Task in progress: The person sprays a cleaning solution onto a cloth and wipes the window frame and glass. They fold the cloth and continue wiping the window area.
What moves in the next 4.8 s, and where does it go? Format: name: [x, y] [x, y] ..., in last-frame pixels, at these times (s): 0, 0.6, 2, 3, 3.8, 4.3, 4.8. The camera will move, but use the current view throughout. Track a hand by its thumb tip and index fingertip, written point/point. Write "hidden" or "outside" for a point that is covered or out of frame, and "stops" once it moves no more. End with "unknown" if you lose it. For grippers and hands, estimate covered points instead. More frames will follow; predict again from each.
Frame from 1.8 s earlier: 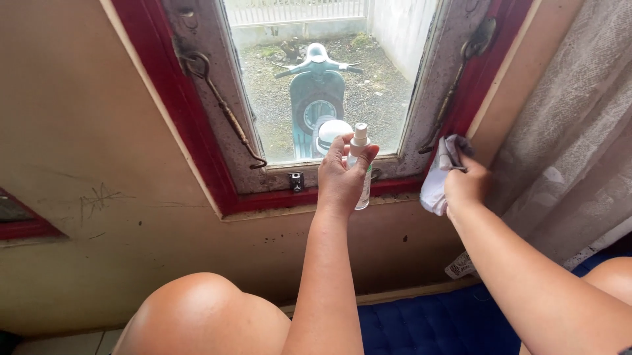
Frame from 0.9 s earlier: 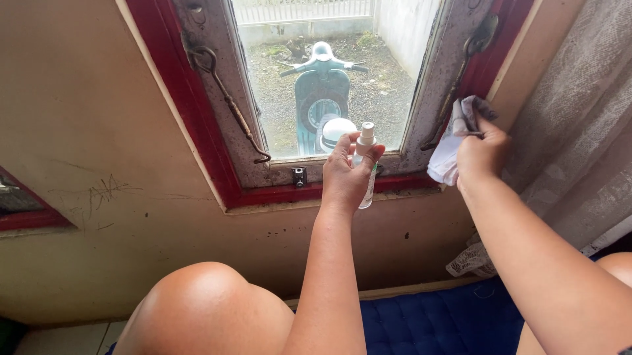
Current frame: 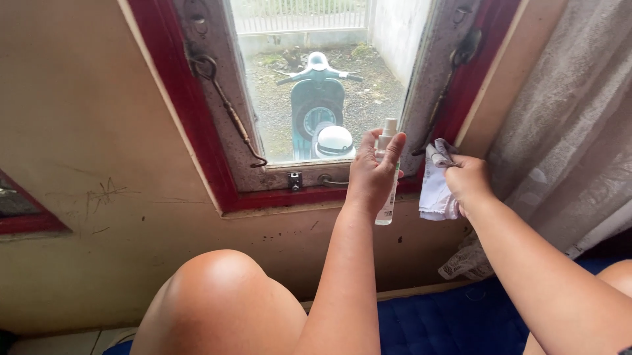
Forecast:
small clear spray bottle: [387, 173] [398, 173] [383, 180] [368, 177] [359, 174] stops
white-grey cleaning cloth: [438, 180] [444, 178] [448, 150] [456, 133] [442, 162] [441, 158] [446, 154]
left hand: [403, 132]/[391, 137] [421, 149]/[406, 113] [400, 161]/[392, 125] [383, 159]/[377, 121] [375, 155]/[366, 118] stops
right hand: [444, 170]/[435, 150] [448, 167]/[441, 147] [453, 156]/[444, 136] [455, 131]/[454, 108] [442, 146]/[446, 128] [444, 146]/[450, 127] [452, 148]/[451, 123]

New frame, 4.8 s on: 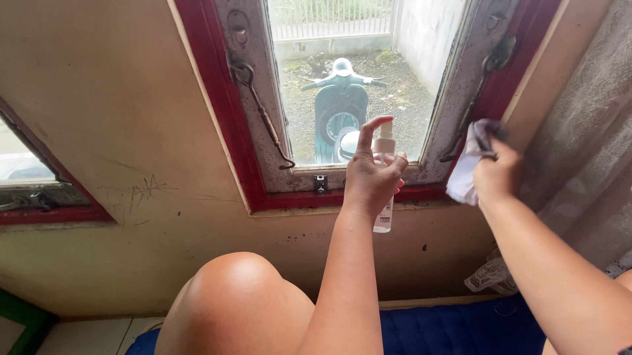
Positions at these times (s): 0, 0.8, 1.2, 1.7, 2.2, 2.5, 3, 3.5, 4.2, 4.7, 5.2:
white-grey cleaning cloth: [473, 161] [460, 166] [488, 126] [487, 120] [463, 159] [502, 88] [459, 162] [500, 97] [462, 152] [497, 110] [471, 154]
right hand: [479, 154]/[478, 129] [457, 153]/[466, 136] [484, 107]/[487, 90] [497, 133]/[495, 95] [470, 161]/[466, 137] [503, 91]/[509, 65] [463, 163]/[463, 144] [500, 108]/[511, 76] [465, 152]/[460, 124] [506, 130]/[503, 93] [477, 162]/[472, 136]

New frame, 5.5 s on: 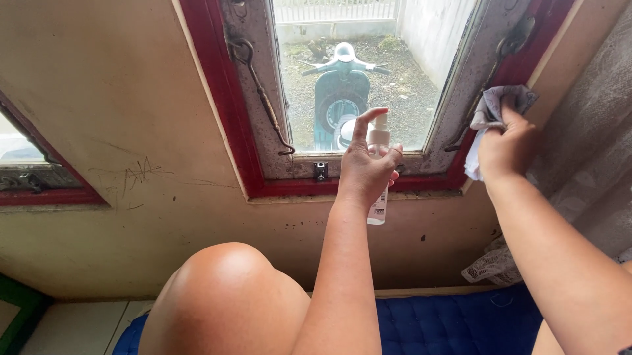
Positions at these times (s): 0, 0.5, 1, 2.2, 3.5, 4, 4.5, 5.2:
white-grey cleaning cloth: [493, 121] [491, 120] [490, 125] [482, 137] [472, 159] [470, 151] [462, 160] [484, 132]
left hand: [399, 149]/[387, 112] [396, 148]/[385, 113] [398, 153]/[387, 116] [408, 151]/[397, 115] stops
right hand: [497, 124]/[490, 99] [487, 115]/[483, 92] [489, 115]/[496, 93] [489, 140]/[474, 124] [474, 141]/[480, 122] [472, 137]/[476, 115] [461, 146]/[468, 124] [494, 127]/[489, 104]

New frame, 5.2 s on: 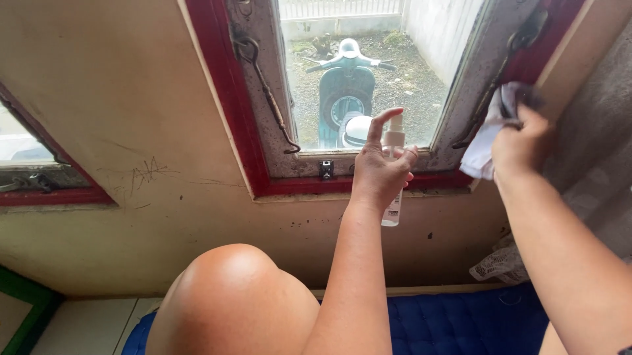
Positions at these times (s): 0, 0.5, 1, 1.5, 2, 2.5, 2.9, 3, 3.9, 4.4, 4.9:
small clear spray bottle: [393, 170] [394, 170] [394, 167] [393, 167] [404, 157] [375, 96] [379, 142] [379, 144] [387, 149] [372, 154] [370, 157]
white-grey cleaning cloth: [493, 128] [494, 136] [494, 137] [485, 145] [499, 124] [515, 126] [491, 123] [492, 128] [482, 149] [497, 121] [505, 117]
left hand: [413, 151]/[403, 112] [415, 150]/[405, 112] [413, 147]/[403, 108] [416, 149]/[402, 108] [429, 135]/[419, 93] [407, 87]/[421, 36] [409, 134]/[421, 86] [411, 132]/[418, 87] [409, 147]/[423, 97] [398, 146]/[406, 100] [399, 140]/[392, 98]
right hand: [503, 123]/[499, 99] [489, 116]/[496, 98] [490, 120]/[492, 100] [491, 142]/[491, 116] [509, 120]/[500, 92] [523, 109]/[507, 89] [490, 96]/[499, 79] [487, 98]/[499, 85] [475, 132]/[483, 113] [504, 117]/[497, 92] [514, 105]/[513, 84]

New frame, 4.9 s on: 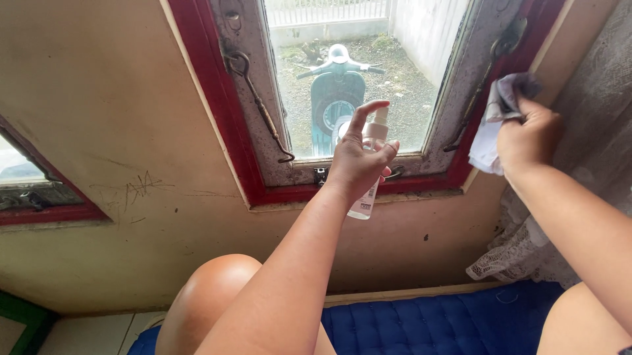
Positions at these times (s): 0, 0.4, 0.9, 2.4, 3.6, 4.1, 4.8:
small clear spray bottle: [369, 164] [370, 161] [370, 162] [365, 159] [354, 153] [359, 153] [368, 156]
white-grey cleaning cloth: [498, 120] [484, 134] [480, 137] [474, 159] [471, 152] [474, 159] [488, 118]
left hand: [397, 147]/[389, 106] [396, 143]/[388, 104] [396, 144]/[387, 104] [389, 142]/[379, 101] [376, 132]/[364, 95] [382, 133]/[369, 95] [392, 137]/[381, 97]
right hand: [505, 109]/[503, 89] [481, 111]/[491, 93] [482, 116]/[492, 94] [477, 142]/[479, 123] [473, 133]/[474, 114] [475, 143]/[476, 122] [496, 117]/[491, 90]

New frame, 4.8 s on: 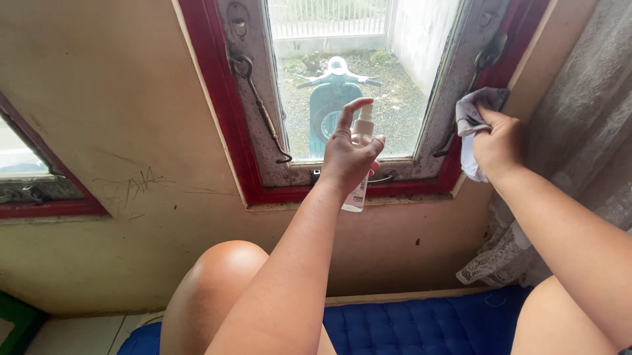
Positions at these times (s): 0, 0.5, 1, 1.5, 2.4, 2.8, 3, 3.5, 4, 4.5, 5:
small clear spray bottle: [359, 158] [357, 158] [358, 154] [362, 158] [335, 154] [342, 161] [351, 163] [349, 166] [349, 163] [374, 157] [412, 162]
white-grey cleaning cloth: [473, 127] [466, 133] [465, 139] [482, 108] [473, 126] [472, 127] [462, 147] [461, 137] [479, 106] [463, 134] [490, 188]
left hand: [382, 140]/[372, 103] [378, 139]/[367, 104] [380, 135]/[368, 99] [387, 143]/[377, 104] [354, 132]/[339, 97] [358, 143]/[350, 110] [371, 144]/[360, 108] [370, 147]/[358, 110] [367, 144]/[356, 109] [391, 144]/[386, 104] [428, 147]/[435, 114]
right hand: [480, 126]/[475, 101] [472, 135]/[468, 111] [472, 142]/[467, 117] [490, 110]/[488, 82] [475, 126]/[477, 106] [481, 143]/[474, 109] [469, 148]/[465, 125] [463, 141]/[456, 120] [493, 122]/[478, 90] [460, 136]/[458, 120] [480, 173]/[470, 161]

